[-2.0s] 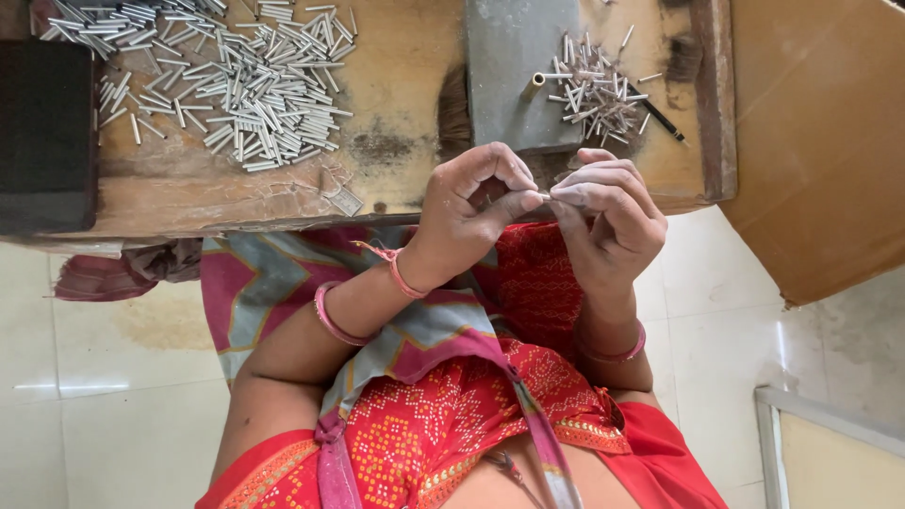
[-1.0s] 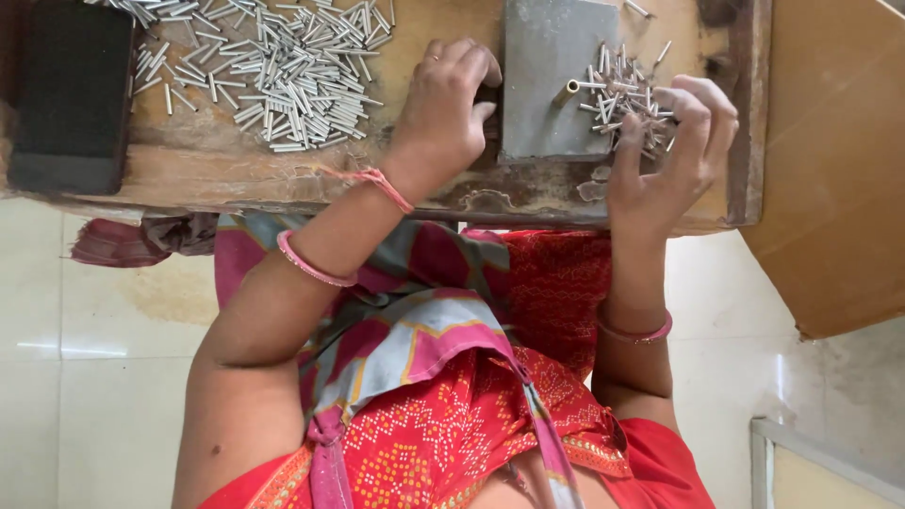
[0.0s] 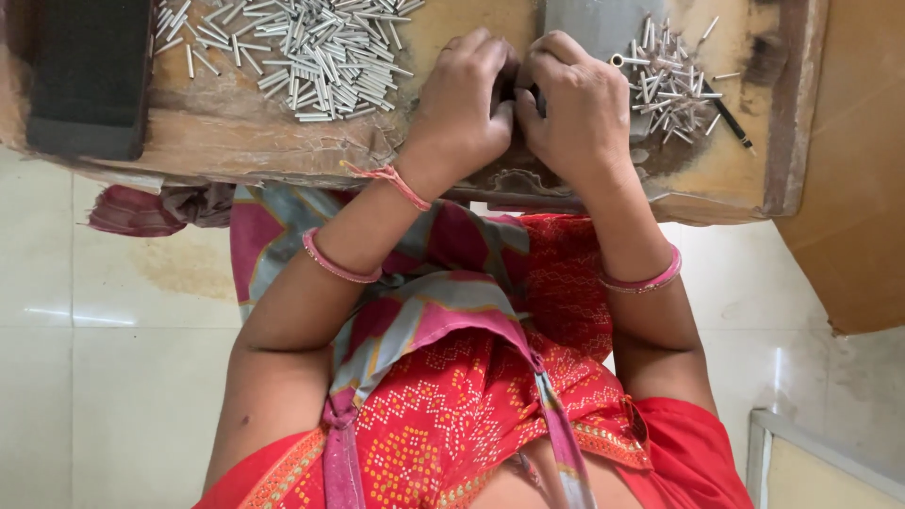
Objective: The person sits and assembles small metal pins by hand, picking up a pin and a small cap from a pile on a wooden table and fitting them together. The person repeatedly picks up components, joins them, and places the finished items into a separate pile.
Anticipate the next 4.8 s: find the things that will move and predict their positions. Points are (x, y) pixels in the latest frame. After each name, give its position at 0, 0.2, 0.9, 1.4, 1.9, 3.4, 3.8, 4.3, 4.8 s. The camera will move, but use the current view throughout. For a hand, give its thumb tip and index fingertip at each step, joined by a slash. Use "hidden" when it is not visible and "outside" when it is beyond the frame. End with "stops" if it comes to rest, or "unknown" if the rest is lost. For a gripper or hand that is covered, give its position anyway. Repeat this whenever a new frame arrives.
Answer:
small silver metal tube: hidden hidden hidden hidden hidden (588, 207) (581, 207) (596, 206) (601, 221)
left hand: (504, 100)/(505, 72) (498, 96)/(495, 80) (548, 160)/(546, 157) (482, 137)/(485, 122) (523, 135)/(534, 124) (577, 215)/(567, 205) (573, 212)/(562, 205) (582, 212)/(575, 200) (591, 222)/(578, 219)
right hand: (522, 92)/(525, 79) (531, 86)/(539, 68) (550, 221)/(555, 211) (562, 194)/(568, 188) (573, 169)/(579, 166) (608, 214)/(610, 208) (600, 218)/(603, 212) (620, 211)/(624, 204) (609, 218)/(626, 215)

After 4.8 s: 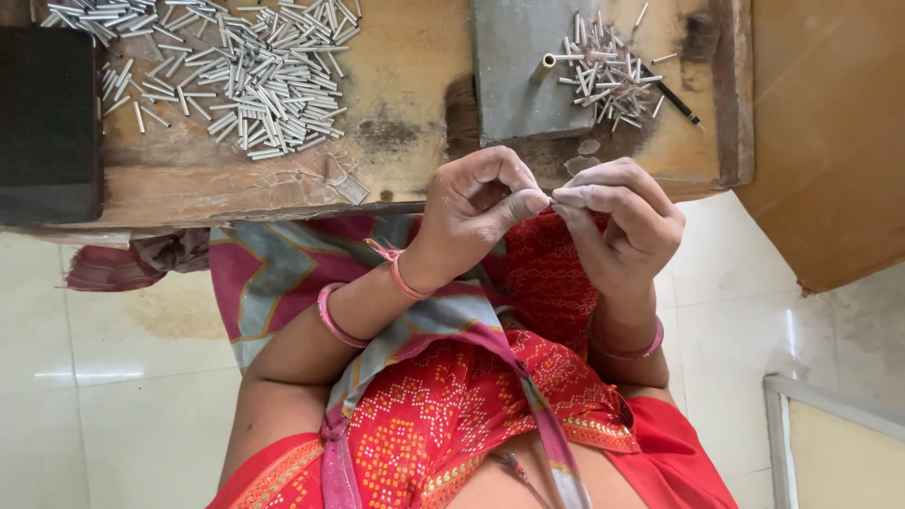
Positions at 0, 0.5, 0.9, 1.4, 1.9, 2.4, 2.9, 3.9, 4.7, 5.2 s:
small silver metal tube: (549, 199) (558, 204) (543, 164) hidden hidden hidden hidden hidden hidden hidden
left hand: (540, 202)/(528, 201) (548, 204)/(529, 203) (542, 168)/(526, 176) (504, 133)/(463, 64) (437, 29)/(445, 43) (446, 109)/(438, 95) (490, 143)/(490, 137) (343, 116)/(340, 100) (516, 176)/(524, 162) (522, 211)/(528, 176)
right hand: (556, 195)/(569, 190) (565, 198)/(575, 192) (546, 174)/(555, 165) (599, 76)/(602, 65) (460, 109)/(458, 93) (462, 99)/(468, 88) (518, 144)/(510, 140) (521, 167)/(526, 160) (554, 169)/(544, 168) (547, 185)/(539, 180)

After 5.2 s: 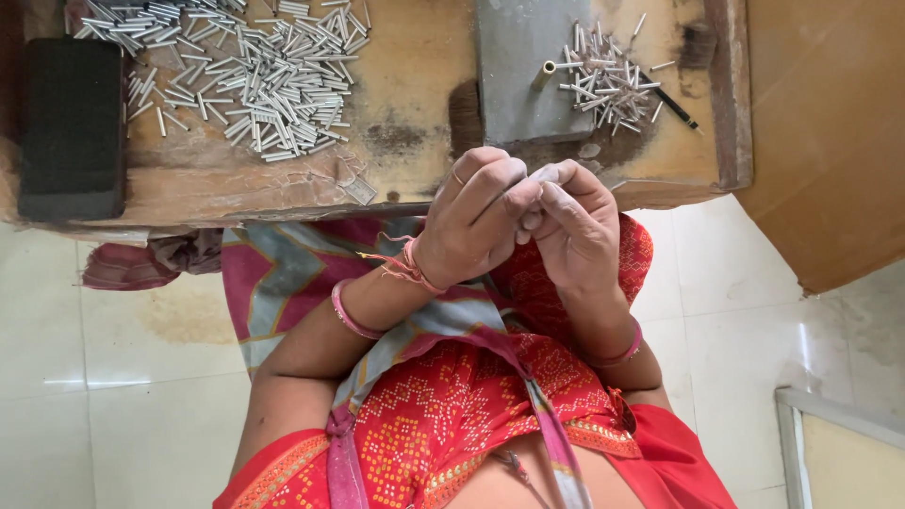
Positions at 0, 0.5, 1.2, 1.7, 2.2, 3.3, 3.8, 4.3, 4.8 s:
small silver metal tube: hidden (532, 183) (540, 196) (553, 203) (554, 202) hidden hidden hidden hidden
left hand: (531, 211)/(538, 176) (528, 214)/(543, 202) (536, 205)/(522, 196) (547, 210)/(537, 199) (551, 208)/(538, 209) (538, 173)/(482, 67) (436, 24)/outside (411, 51)/(451, 48) (456, 105)/(452, 89)
right hand: (555, 187)/(548, 183) (568, 213)/(572, 204) (560, 205)/(559, 196) (568, 202)/(571, 191) (562, 208)/(572, 203) (595, 105)/(606, 97) (466, 151)/(463, 134) (465, 114)/(461, 98) (470, 107)/(473, 90)

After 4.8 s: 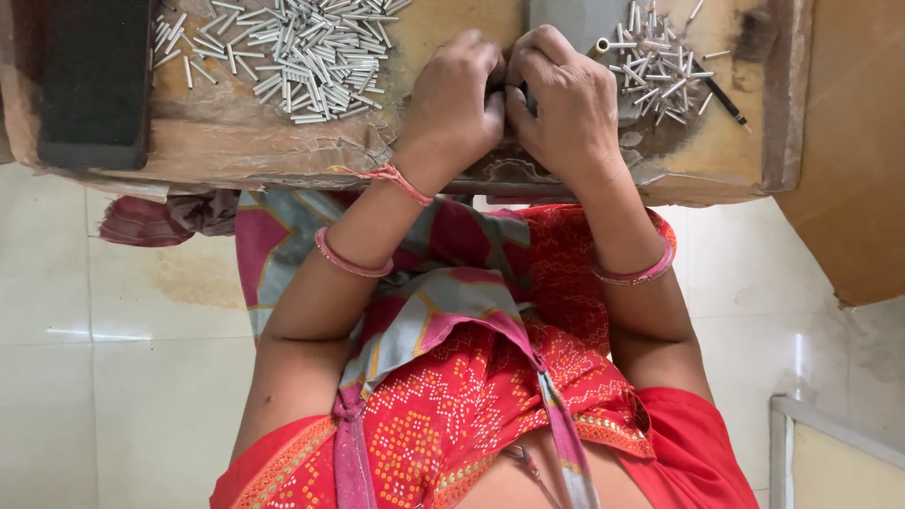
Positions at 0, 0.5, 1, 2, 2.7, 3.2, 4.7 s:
left hand: (495, 90)/(494, 72) (522, 148)/(541, 89) (548, 153)/(537, 155) (491, 143)/(496, 111) (486, 125)/(485, 113) (481, 125)/(489, 91) (525, 194)/(519, 192)
right hand: (512, 93)/(519, 75) (560, 116)/(554, 111) (552, 167)/(572, 140) (511, 138)/(513, 119) (531, 120)/(537, 102) (509, 127)/(510, 114) (546, 196)/(555, 194)

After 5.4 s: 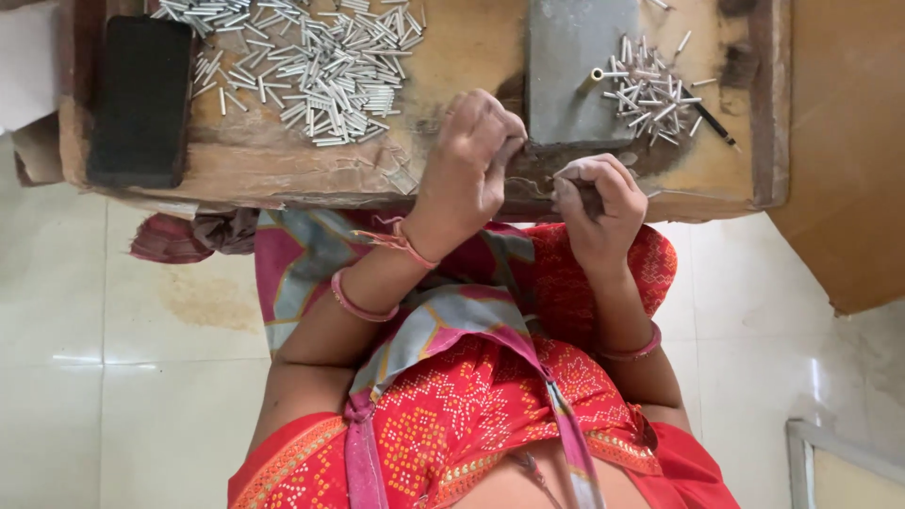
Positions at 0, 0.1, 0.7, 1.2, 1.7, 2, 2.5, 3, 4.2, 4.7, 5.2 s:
small silver metal tube: hidden hidden hidden (563, 197) (564, 206) (566, 207) (576, 216) (583, 219) (572, 203) hidden hidden
left hand: (510, 143)/(517, 134) (530, 167)/(542, 158) (552, 208)/(562, 183) (553, 205)/(547, 196) (557, 215)/(544, 207) (558, 217)/(548, 205) (564, 217)/(553, 219) (575, 218)/(560, 215) (566, 206)/(549, 211) (502, 113)/(500, 78) (518, 109)/(525, 82)
right hand: (565, 180)/(568, 178) (567, 179)/(566, 174) (575, 200)/(570, 185) (592, 212)/(594, 203) (581, 214)/(583, 208) (573, 208)/(579, 187) (583, 219)/(597, 204) (583, 216)/(599, 214) (569, 220)/(575, 210) (676, 92)/(690, 78) outside

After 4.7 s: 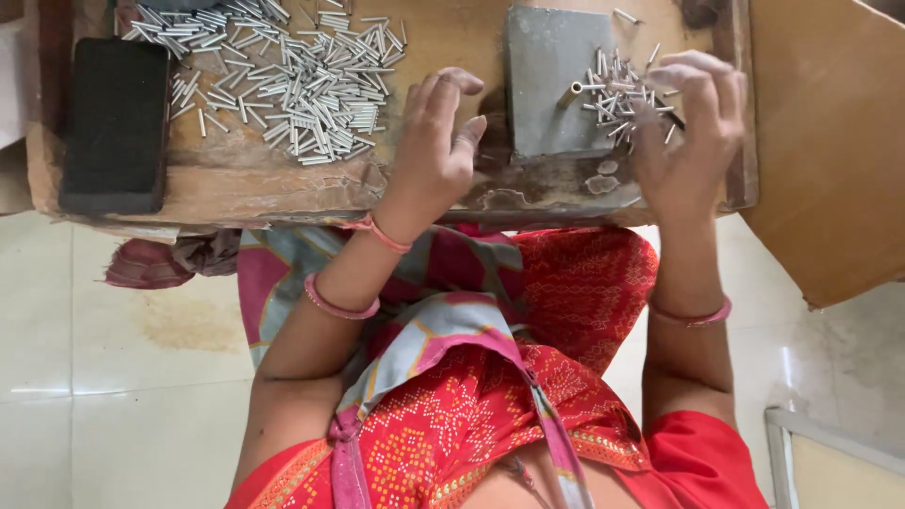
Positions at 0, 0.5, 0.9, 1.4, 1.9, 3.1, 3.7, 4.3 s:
dark bundle of bristles: (699, 13) (699, 13) outside outside outside outside (530, 23) (467, 77)
left hand: (477, 123)/(475, 89) (494, 119)/(499, 93) (486, 121)/(498, 89) (488, 119)/(500, 83) (495, 122)/(508, 89) (490, 96)/(494, 75) (411, 16)/(435, 27) outside
right hand: (644, 100)/(657, 86) (698, 6)/outside (693, 30)/outside (662, 6)/outside outside outside (545, 44)/outside (470, 101)/(469, 47)

